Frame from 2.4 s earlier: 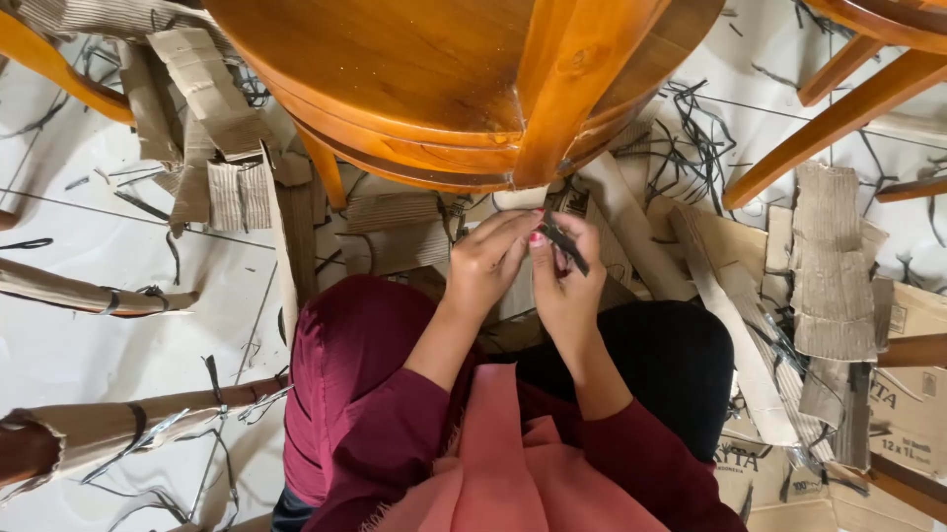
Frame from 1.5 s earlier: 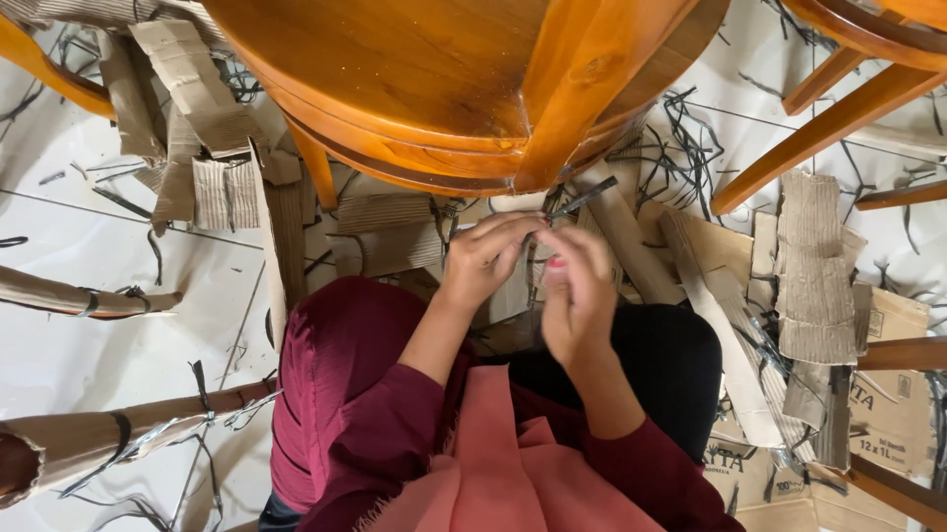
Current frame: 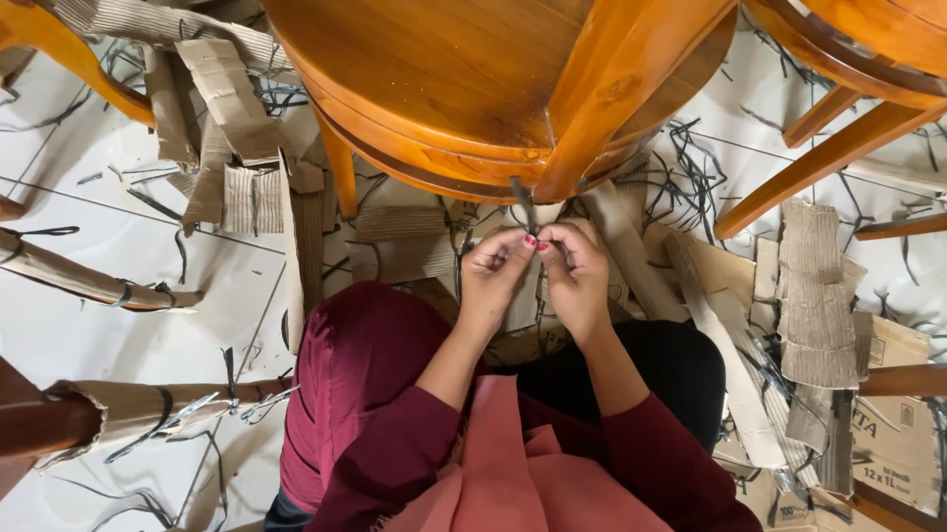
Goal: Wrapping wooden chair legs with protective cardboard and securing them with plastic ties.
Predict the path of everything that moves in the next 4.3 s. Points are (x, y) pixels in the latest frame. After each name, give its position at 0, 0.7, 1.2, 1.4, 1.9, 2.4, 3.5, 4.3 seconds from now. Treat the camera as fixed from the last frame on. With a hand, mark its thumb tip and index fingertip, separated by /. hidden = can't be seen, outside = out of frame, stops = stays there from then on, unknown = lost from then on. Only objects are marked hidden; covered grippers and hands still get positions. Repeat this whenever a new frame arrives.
black plastic tie with wide ends: (531, 225) (516, 236) (483, 220) (484, 216) (491, 229) (529, 225) (519, 228) (532, 233)
left hand: (531, 245)/(531, 236) (476, 240)/(479, 237) (479, 219)/(471, 221) (483, 217)/(476, 218) (515, 229)/(505, 218) (531, 234)/(523, 227) (514, 231)/(516, 236) (515, 239)/(482, 196)
right hand: (540, 242)/(538, 243) (545, 238)/(544, 240) (539, 244)/(540, 256) (542, 240)/(546, 251) (535, 241)/(539, 253) (534, 248)/(541, 263) (541, 240)/(531, 234) (537, 237)/(529, 229)

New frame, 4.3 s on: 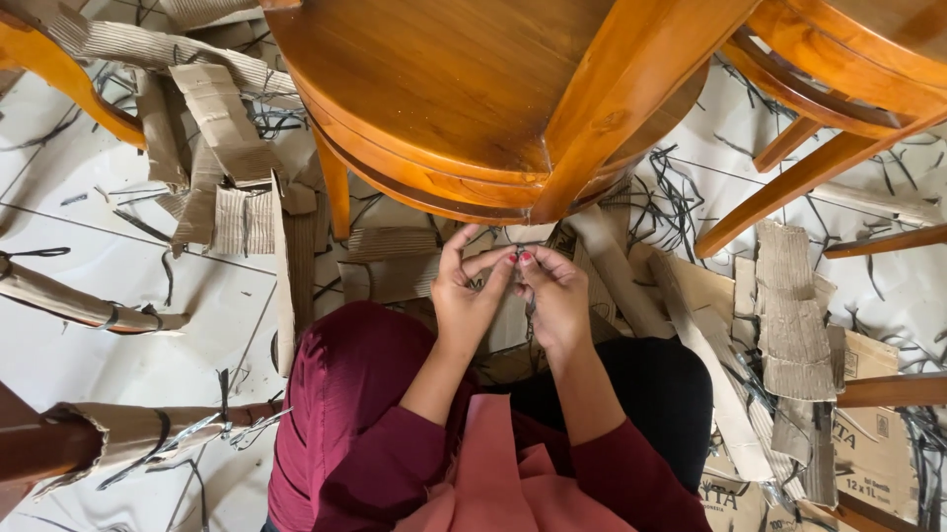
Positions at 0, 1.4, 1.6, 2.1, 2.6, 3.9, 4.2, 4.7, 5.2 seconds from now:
cardboard wrapping sleeve: (512, 303) (512, 303) (508, 300) (516, 303) (519, 292) (543, 286) (532, 283) (524, 278) (516, 275)
left hand: (505, 262)/(474, 221) (471, 323)/(448, 292) (487, 337)/(467, 316) (500, 355)/(467, 320) (463, 324)/(458, 313) (517, 311)/(480, 278) (516, 311)/(476, 276) (513, 311)/(474, 274) (504, 312)/(463, 286)
right hand: (526, 259)/(518, 251) (517, 339)/(534, 316) (500, 344)/(513, 332) (500, 359)/(510, 335) (508, 326)/(514, 319) (557, 307)/(564, 290) (570, 305)/(561, 306) (569, 292)/(572, 287) (546, 299)/(546, 293)

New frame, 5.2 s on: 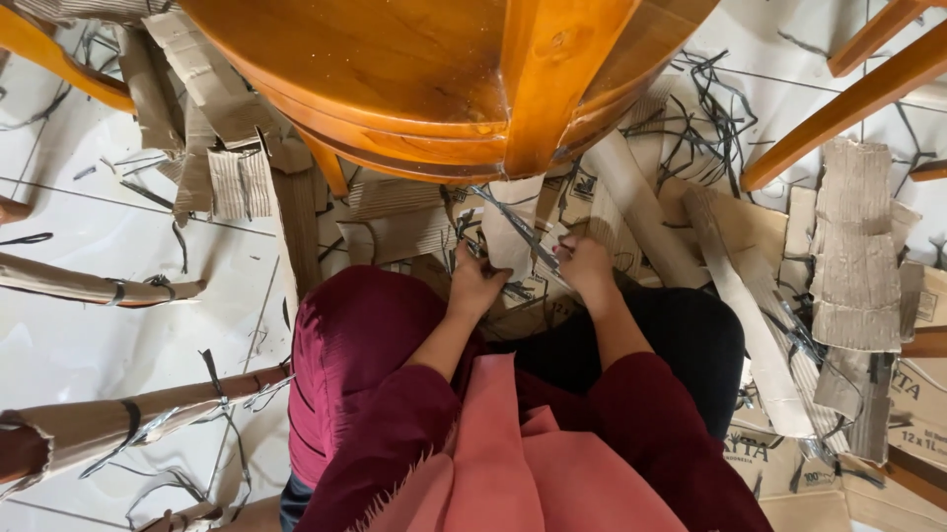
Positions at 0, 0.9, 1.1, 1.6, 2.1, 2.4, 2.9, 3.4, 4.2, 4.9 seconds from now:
thin black plastic tie: hidden hidden hidden hidden (561, 254) (588, 262) (564, 213) (536, 214) (494, 246) (502, 262)
left hand: (508, 269)/(466, 241) (499, 272)/(475, 242) (502, 271)/(478, 242) (495, 271)/(473, 241) (499, 271)/(479, 246) (481, 247)/(474, 243) (473, 232)/(469, 244) (467, 228)/(471, 236) (444, 231)/(463, 222) (493, 258)/(490, 249)
right hand: (559, 252)/(560, 245) (548, 210)/(557, 206) (546, 194)/(550, 207) (536, 231)/(529, 233) (562, 264)/(553, 273) (601, 233)/(582, 227) (583, 202)/(592, 174) (551, 190)/(546, 189) (553, 241)/(552, 243) (503, 278)/(501, 279)

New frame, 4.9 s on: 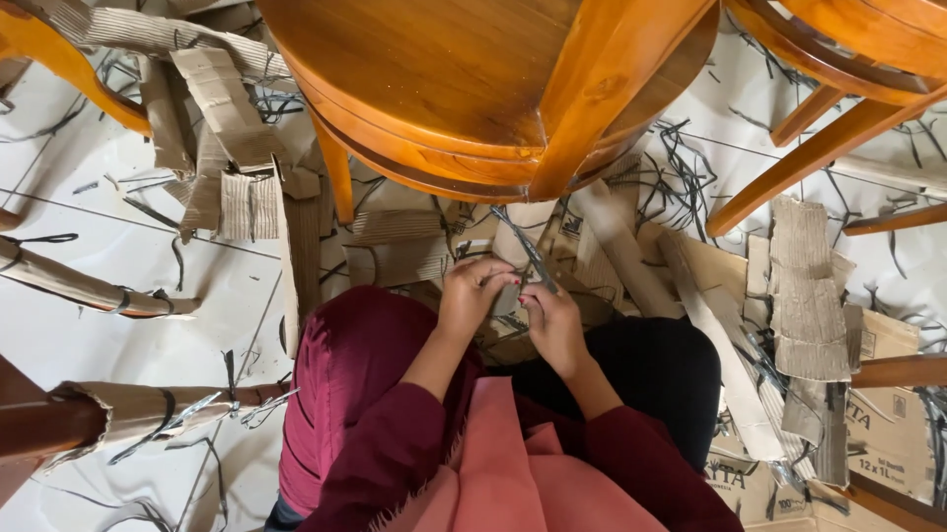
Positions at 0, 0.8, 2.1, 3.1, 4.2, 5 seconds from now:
thin black plastic tie: (522, 281) (527, 282) (511, 279) (512, 267) (502, 277) (496, 267)
left hand: (515, 277)/(513, 268) (512, 277)/(528, 271) (492, 273)/(500, 279) (502, 267)/(493, 263) (505, 277)/(511, 277) (500, 268)/(498, 266)
right hand: (522, 296)/(520, 297) (536, 284)/(534, 273) (528, 282)/(522, 280) (529, 281)/(525, 282) (511, 273)/(499, 267) (520, 275)/(502, 271)

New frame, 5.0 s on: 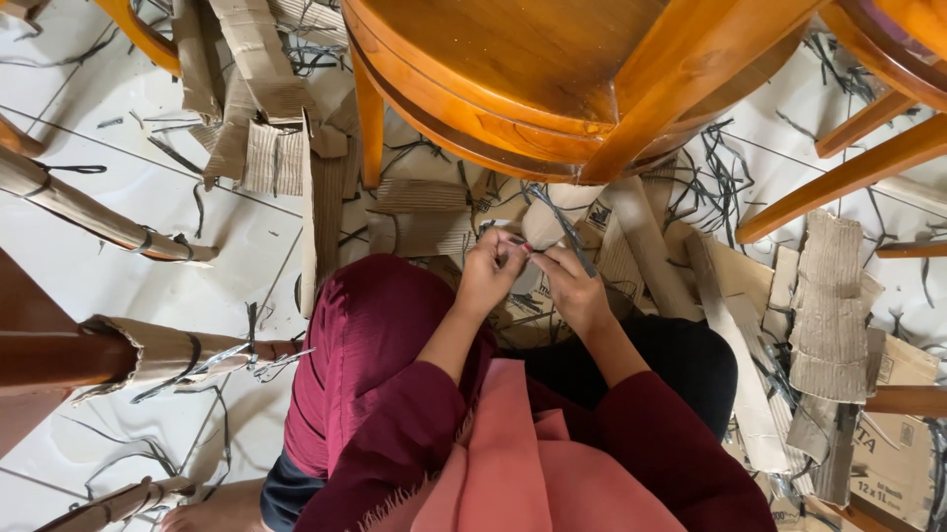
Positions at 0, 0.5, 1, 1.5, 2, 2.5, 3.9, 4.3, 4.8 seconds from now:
thin black plastic tie: (525, 248) (526, 248) (525, 253) (530, 255) (546, 242) stops
short gray plastic tie: hidden hidden hidden hidden hidden hidden (451, 296) (436, 271) hidden
left hand: (526, 250)/(523, 248) (521, 265)/(511, 224) (525, 258)/(501, 229) (520, 258)/(496, 234) (502, 285)/(499, 270) (488, 318)/(473, 301) (455, 260)/(468, 240) (424, 234)/(429, 216) (473, 252)/(469, 243)
right hand: (547, 259)/(530, 253) (541, 257)/(532, 250) (537, 258)/(530, 258) (537, 261)/(532, 261) (544, 292)/(546, 277) (481, 315)/(472, 277) (492, 253)/(483, 243) (501, 274)/(499, 269) (507, 273)/(503, 268)

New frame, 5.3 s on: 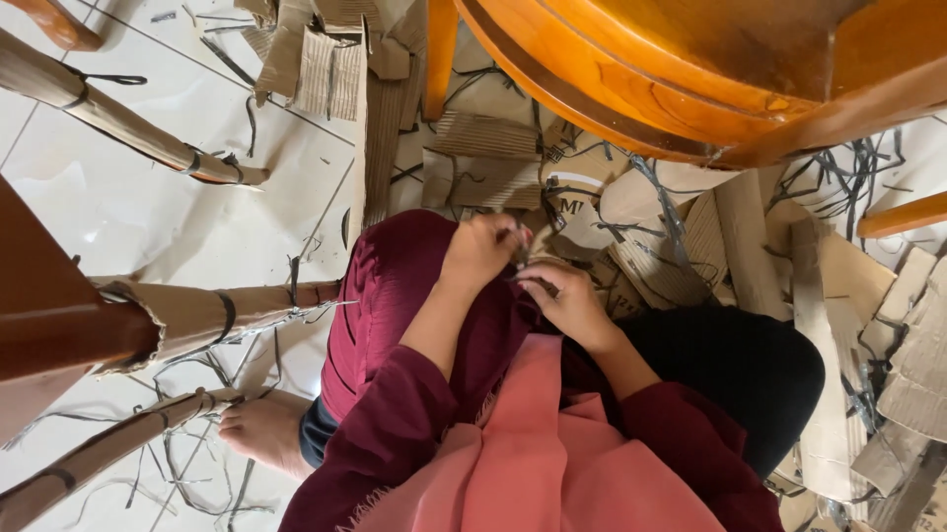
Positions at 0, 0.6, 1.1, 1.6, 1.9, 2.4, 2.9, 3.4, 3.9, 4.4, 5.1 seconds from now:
long black plastic tie: hidden (539, 259) (527, 260) (537, 260) (545, 266) (549, 260) (572, 263) (652, 304) (705, 310) (685, 236) (703, 369)
left hand: (522, 239)/(517, 236) (501, 222)/(507, 198) (502, 257)/(518, 235) (505, 259)/(520, 237) (512, 268)/(536, 239) (543, 248)/(536, 254) (547, 242)/(550, 249) (616, 310)/(620, 306) (654, 342)/(671, 339) (590, 258)/(597, 276) (718, 412)/(733, 428)
right hand: (523, 279)/(515, 274) (523, 267)/(537, 232) (524, 262)/(536, 232) (530, 264)/(533, 255) (550, 265)/(539, 257) (568, 262)/(548, 259) (595, 286)/(588, 262) (707, 292)/(685, 299) (762, 256)/(760, 278) (782, 217)/(756, 219) (660, 243)/(665, 240)

